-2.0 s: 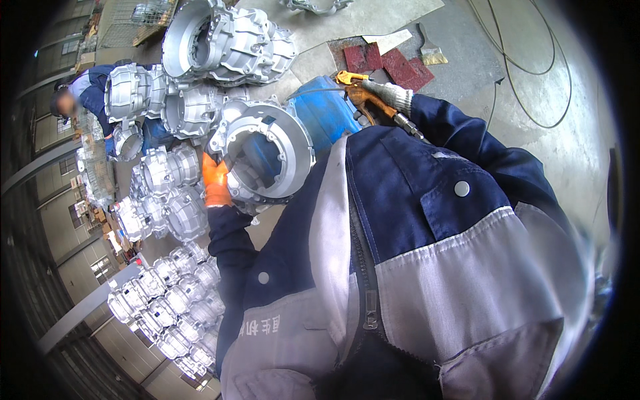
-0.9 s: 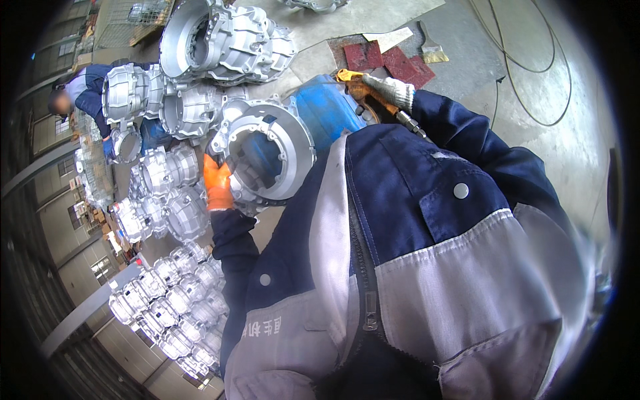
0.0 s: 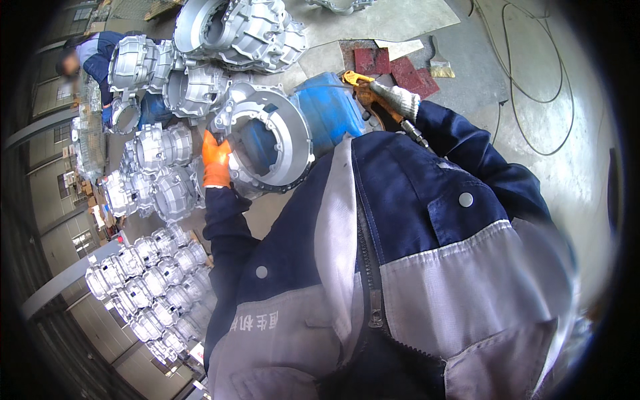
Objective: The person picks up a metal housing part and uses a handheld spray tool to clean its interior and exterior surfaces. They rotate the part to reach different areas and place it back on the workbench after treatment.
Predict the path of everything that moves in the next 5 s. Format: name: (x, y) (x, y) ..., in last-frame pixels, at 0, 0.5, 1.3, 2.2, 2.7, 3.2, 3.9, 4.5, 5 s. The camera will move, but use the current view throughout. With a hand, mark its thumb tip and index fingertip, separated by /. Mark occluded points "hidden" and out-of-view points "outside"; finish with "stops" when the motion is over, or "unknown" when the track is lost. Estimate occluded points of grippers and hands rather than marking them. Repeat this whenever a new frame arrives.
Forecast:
orange air gun with long nozzle: (377, 102) (377, 100) (382, 101) (379, 100) (378, 100) (379, 99) (378, 99) (372, 92) (387, 116)
right hand: (370, 78)/(354, 84) (371, 80)/(357, 82) (376, 80)/(366, 89) (372, 80)/(361, 87) (373, 80)/(362, 87) (371, 78)/(359, 83) (371, 78)/(359, 81) (366, 69)/(354, 86) (375, 96)/(370, 111)

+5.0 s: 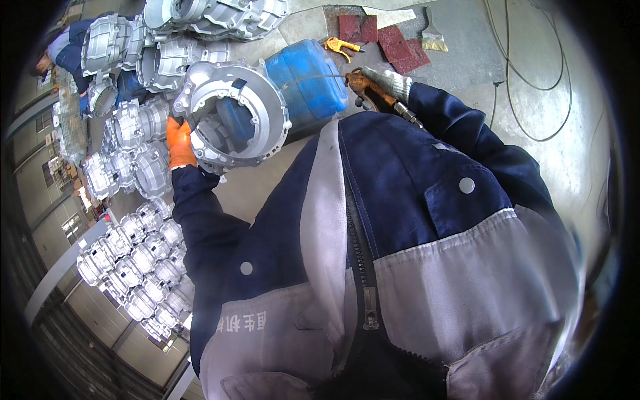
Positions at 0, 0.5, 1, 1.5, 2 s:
orange air gun with long nozzle: (370, 89) (367, 89) (370, 88) (366, 89) (342, 72)
right hand: (358, 67)/(352, 83) (356, 101)/(351, 85) (358, 82)/(353, 83) (355, 74)/(349, 80) (337, 52)/(322, 62)

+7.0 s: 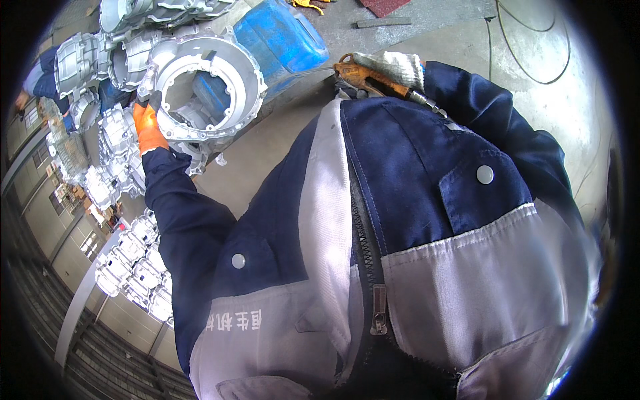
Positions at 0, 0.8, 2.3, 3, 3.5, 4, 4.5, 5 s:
orange air gun with long nozzle: (366, 79) (361, 72) (329, 26) (326, 13) (344, 27) outside outside (345, 0)
round aluminium housing: hidden (206, 89) (203, 90) (207, 90) (218, 80) (236, 73) (183, 122) (190, 131)
right hand: (354, 60)/(346, 72) (348, 49)/(341, 65) (314, 5)/(309, 19) outside/(308, 19) outside/(325, 30) outside outside outside

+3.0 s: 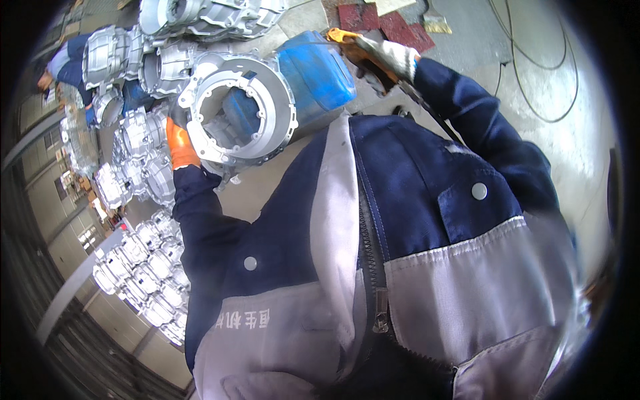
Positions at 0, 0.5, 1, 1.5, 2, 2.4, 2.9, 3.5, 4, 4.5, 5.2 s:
orange air gun with long nozzle: (366, 60) (385, 81) (419, 54) (414, 49) (389, 56) (375, 65) (408, 92) (431, 47) (416, 21) (419, 54) (419, 48)
round aluminium housing: (238, 111) (246, 104) (264, 103) (206, 145) (209, 149) (201, 161) stops
round aluminium housing: (176, 13) (176, 13) (176, 13) (176, 13) (176, 13) (176, 13) (158, 0) (216, 64) (261, 70) (262, 66) (265, 65)
left hand: (182, 113)/(186, 106) (202, 123)/(199, 122) (229, 126)/(226, 113) (192, 169)/(179, 164) (201, 145)/(196, 153) (161, 79)/(144, 86) (183, 26)/(180, 25) (245, 110)/(244, 113) (278, 122)/(273, 123) (276, 120)/(273, 116) (281, 119)/(275, 115)
right hand: (356, 40)/(348, 62) (375, 51)/(367, 79) (409, 34)/(392, 35) (413, 24)/(399, 43) (373, 32)/(378, 49) (375, 53)/(379, 71) (405, 81)/(402, 98) (424, 32)/(417, 56) (415, 8)/(409, 32) (418, 32)/(405, 52) (425, 23)/(408, 43)

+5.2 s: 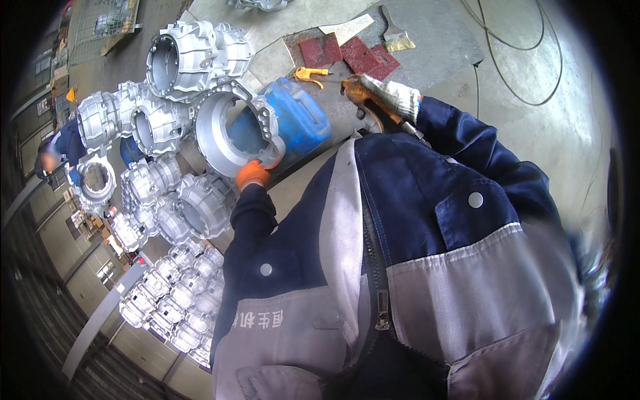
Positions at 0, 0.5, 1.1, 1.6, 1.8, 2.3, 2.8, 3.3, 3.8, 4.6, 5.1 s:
orange air gun with long nozzle: (366, 97) (393, 95) (371, 105) (364, 104) (363, 105) (368, 106) (365, 103) (392, 101) (387, 114) (382, 117) (381, 114)
round aluminium housing: (238, 130) (249, 150) (253, 152) (252, 152) (253, 152) (254, 152) (254, 153) (253, 147) stops
left hand: (265, 168)/(260, 164) (286, 129)/(280, 132) (299, 171)/(285, 168) (295, 171)/(287, 168) (298, 171)/(286, 169) (302, 170)/(283, 171) (296, 172)/(284, 171) (286, 162)/(280, 161) (287, 160)/(280, 160) (288, 161)/(280, 160) (283, 159)/(275, 157)
right hand: (368, 70)/(356, 92) (384, 69)/(369, 88) (361, 83)/(352, 95) (354, 88)/(352, 99) (353, 89)/(351, 98) (361, 86)/(354, 102) (355, 81)/(349, 97) (383, 77)/(372, 93) (377, 94)/(372, 109) (373, 96)/(366, 112) (370, 91)/(361, 106)

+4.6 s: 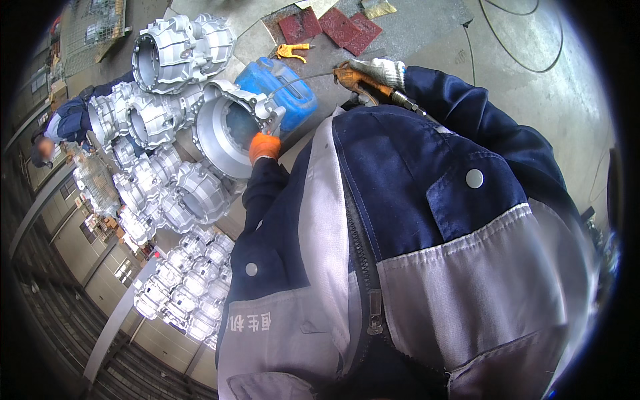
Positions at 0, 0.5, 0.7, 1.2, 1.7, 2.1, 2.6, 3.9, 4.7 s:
orange air gun with long nozzle: (360, 81) (358, 78) (365, 72) (364, 81) (361, 82) (366, 75) (358, 76) (339, 54) (303, 64)
round aluminium housing: (237, 128) (236, 127) (233, 124) (229, 121) (229, 122) (236, 127) (238, 127) (249, 119) (221, 127)
left hand: (273, 137)/(266, 138) (269, 137)/(262, 136) (259, 133)/(252, 132) (249, 135)/(247, 131) (249, 135)/(244, 130) (272, 134)/(266, 134) (275, 134)/(267, 133) (209, 120)/(191, 120) (191, 155)/(189, 159)
right hand: (346, 60)/(343, 79) (342, 55)/(336, 73) (350, 48)/(344, 67) (365, 94)/(346, 66) (359, 84)/(345, 69) (354, 55)/(352, 73) (353, 75)/(344, 66) (332, 32)/(320, 41) (300, 60)/(294, 67)

